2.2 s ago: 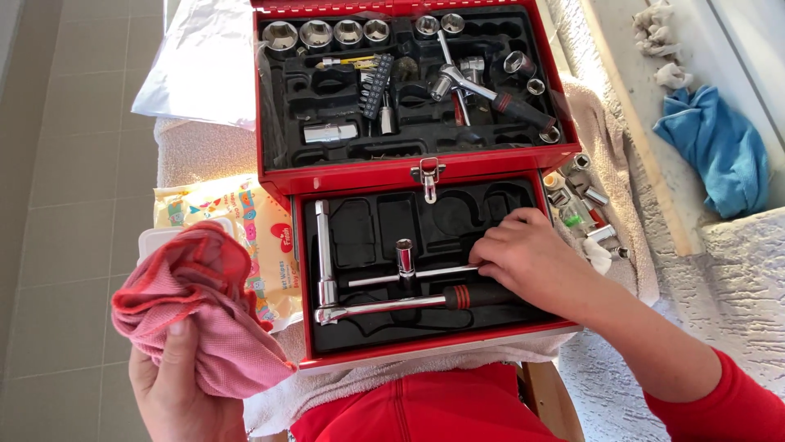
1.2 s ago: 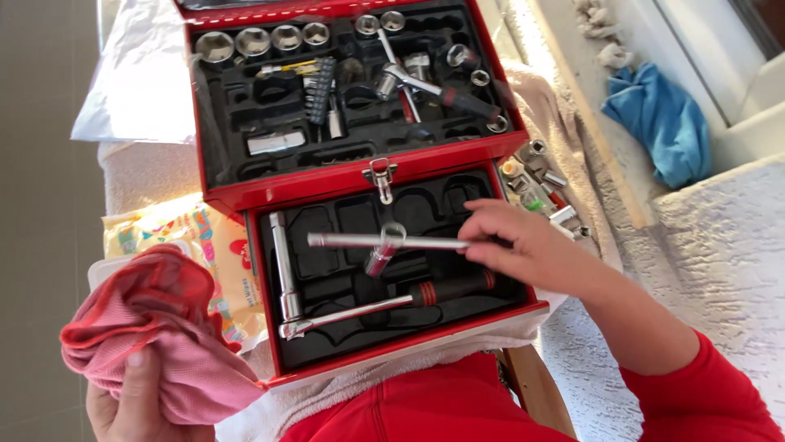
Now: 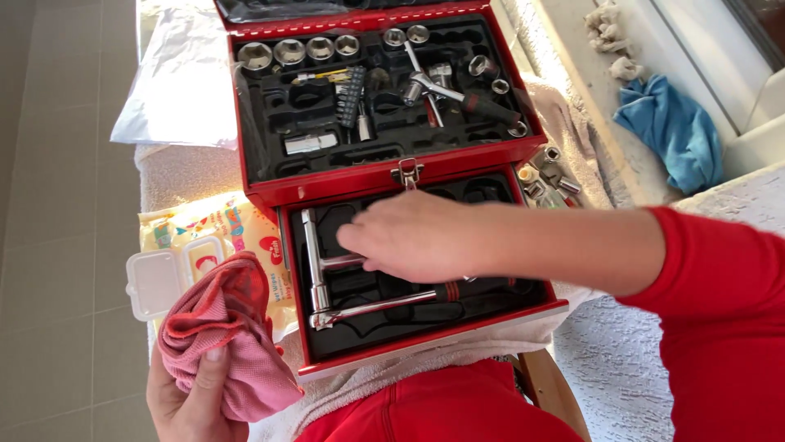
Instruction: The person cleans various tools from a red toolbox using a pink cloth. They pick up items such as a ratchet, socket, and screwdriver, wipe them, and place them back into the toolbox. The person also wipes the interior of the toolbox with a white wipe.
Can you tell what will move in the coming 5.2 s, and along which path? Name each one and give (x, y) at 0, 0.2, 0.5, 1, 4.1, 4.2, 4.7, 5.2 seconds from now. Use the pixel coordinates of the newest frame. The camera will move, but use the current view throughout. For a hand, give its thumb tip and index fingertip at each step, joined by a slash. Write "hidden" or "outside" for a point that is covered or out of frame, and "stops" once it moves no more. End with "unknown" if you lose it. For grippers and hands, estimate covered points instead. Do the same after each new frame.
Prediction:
pink cloth: (227, 338) (223, 340) (222, 333) (227, 332) (416, 270) (370, 299) (412, 329) (474, 317)
large sliding T-handle with socket: (346, 260) (372, 258) (402, 250) (394, 250) (446, 314) stops
large ratchet with extension bar: (405, 300) (405, 300) (405, 300) (405, 300) (389, 260) (356, 289) (326, 268) (531, 251)
left hand: (216, 347)/(190, 303) (211, 347)/(185, 307) (210, 341)/(184, 300) (217, 342)/(191, 304) (424, 271)/(416, 261) (375, 286)/(384, 273) (452, 343)/(423, 302) (494, 337)/(473, 304)
right hand: (370, 269)/(371, 251) (403, 264)/(408, 238) (458, 291)/(448, 247) (460, 246)/(437, 239) (442, 342)/(433, 312) (455, 352)/(429, 305) (453, 357)/(421, 325) (633, 376)/(546, 271)

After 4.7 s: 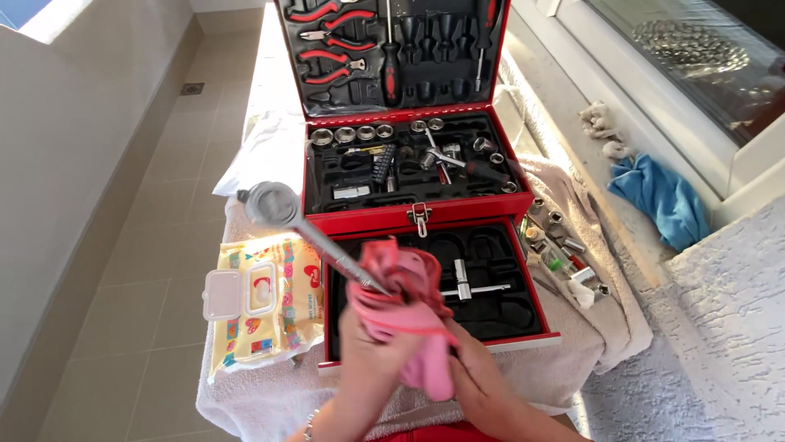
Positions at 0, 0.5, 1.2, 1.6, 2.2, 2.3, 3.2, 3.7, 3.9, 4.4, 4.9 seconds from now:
pink cloth: (402, 309) (454, 311) (468, 347) (487, 386) (212, 350) (228, 344) (321, 324) (360, 341) (359, 345) (350, 345) (212, 350)
large sliding T-handle with socket: (464, 291) (464, 291) (464, 291) (464, 291) (464, 291) (464, 291) (464, 291) (437, 280) (432, 283) (427, 288) (454, 288)
large ratchet with extension bar: (346, 264) (483, 245) (572, 271) (472, 311) (391, 333) (384, 334) (380, 306) (425, 296) stops
left hand: (431, 321)/(413, 292) (470, 329)/(453, 299) (488, 374)/(480, 347) (480, 381)/(469, 358) (226, 340)/(203, 314) (246, 345)/(236, 327) (320, 341)/(310, 334) (344, 357)/(371, 305) (337, 354)/(366, 313) (342, 360)/(364, 315) (211, 324)/(221, 319)
right hand: (440, 352)/(417, 328) (513, 287)/(479, 243) (613, 233)/(558, 256) (489, 313)/(453, 312) (410, 341)/(425, 337) (403, 341)/(417, 339) (403, 323)/(402, 314) (506, 311)/(496, 300) (497, 310)/(484, 299) (494, 307)/(478, 295) (534, 232)/(534, 232)

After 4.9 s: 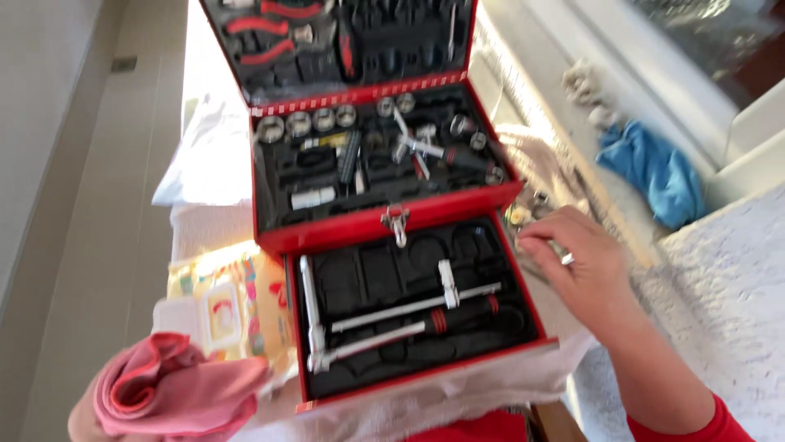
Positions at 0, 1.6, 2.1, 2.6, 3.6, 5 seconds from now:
pink cloth: (172, 390) (328, 383) (383, 363) (442, 409) (454, 372) (491, 430)
small ratchet with socket: (443, 153) (397, 355) (369, 319) (462, 333) (498, 369) (535, 379)
left hand: (165, 363)/(178, 352) (387, 335)/(372, 303) (405, 339)/(397, 321) (450, 364)/(433, 348) (465, 368)/(449, 369) (497, 431)/(480, 428)
right hand: (524, 237)/(524, 236) (424, 388)/(408, 372) (416, 400)/(415, 385) (491, 335)/(427, 284) (544, 368)/(520, 334) (561, 361)/(516, 353)

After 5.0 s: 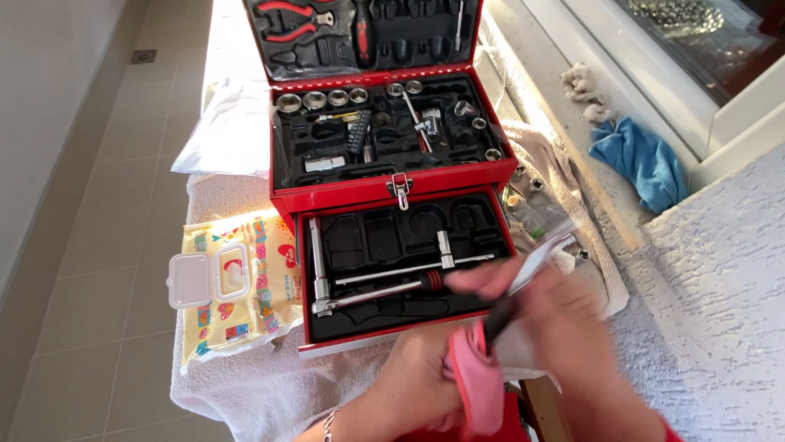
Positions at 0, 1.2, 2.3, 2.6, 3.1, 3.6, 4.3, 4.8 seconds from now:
pink cloth: (473, 374) (256, 373) (276, 344) (318, 322) (368, 316) (376, 318) (416, 344) (440, 376)
small ratchet with socket: (509, 301) (383, 277) (392, 274) stops
small sliding T-handle: (417, 123) (417, 123) (420, 100) (447, 111) (407, 295) (416, 265) (423, 310) (513, 357)
left hand: (479, 375)/(464, 372) (228, 329)/(263, 385) (264, 335)/(277, 336) (308, 338)/(301, 334) (351, 320)/(347, 312) (374, 309)/(374, 299) (435, 333)/(442, 322) (463, 353)/(468, 354)
right hand: (531, 285)/(495, 287) (400, 280)/(387, 275) (417, 91)/(424, 99) (472, 110)/(478, 114) (437, 309)/(429, 294) (442, 299)/(430, 302) (466, 314)/(450, 299) (533, 371)/(524, 360)

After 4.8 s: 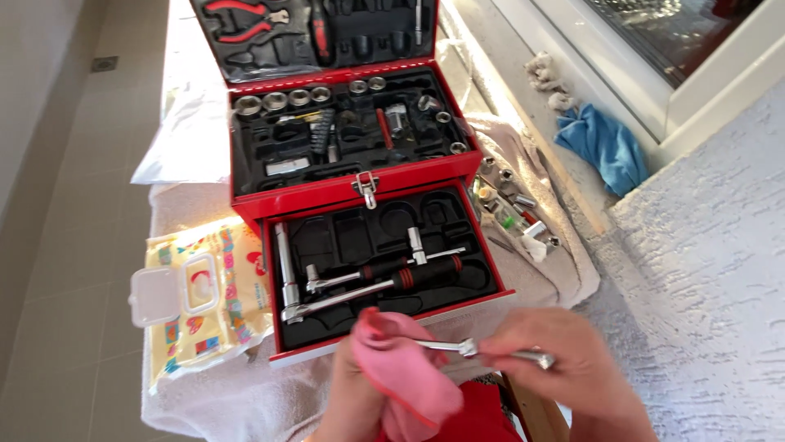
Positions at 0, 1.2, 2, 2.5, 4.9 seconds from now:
pink cloth: (402, 372) (205, 389) (226, 387) (217, 398) (258, 419)
small sliding T-handle: (469, 349) (391, 304) (372, 310) stops
black screwdriver bit holder: (320, 131) (320, 131) (320, 131) (320, 131) (517, 247)
left hand: (424, 348)/(430, 348) (234, 363)/(251, 368) (237, 364)/(234, 364) (283, 367)/(242, 393) (257, 400)/(254, 405)
right hand: (489, 360)/(480, 350) (402, 302)/(409, 298) (404, 297)/(395, 303) (412, 268)/(417, 269) (513, 260)/(516, 242)

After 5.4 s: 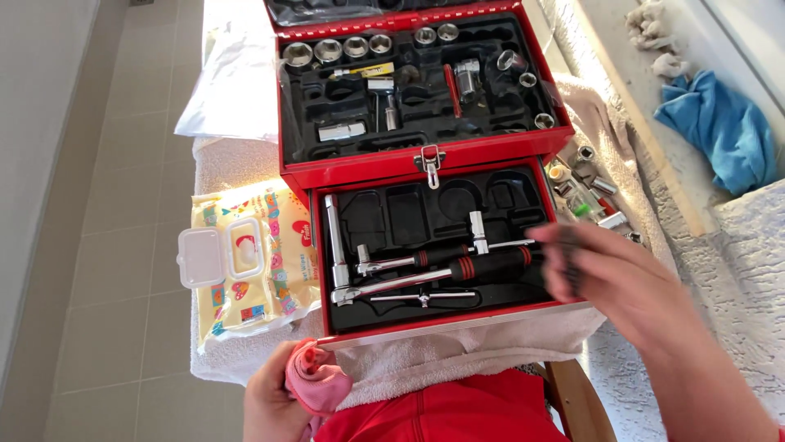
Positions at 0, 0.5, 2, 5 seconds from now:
pink cloth: (316, 378) (315, 379) (301, 380) (245, 366)
black screwdriver bit holder: (568, 258) (399, 216) (383, 225) (332, 197)
left hand: (341, 375)/(326, 353) (333, 375)/(322, 353) (297, 376)/(294, 361) outside/(360, 413)
right hand: (570, 254)/(531, 235) (405, 209)/(404, 182) (402, 216)/(394, 211) (380, 187)/(383, 170)

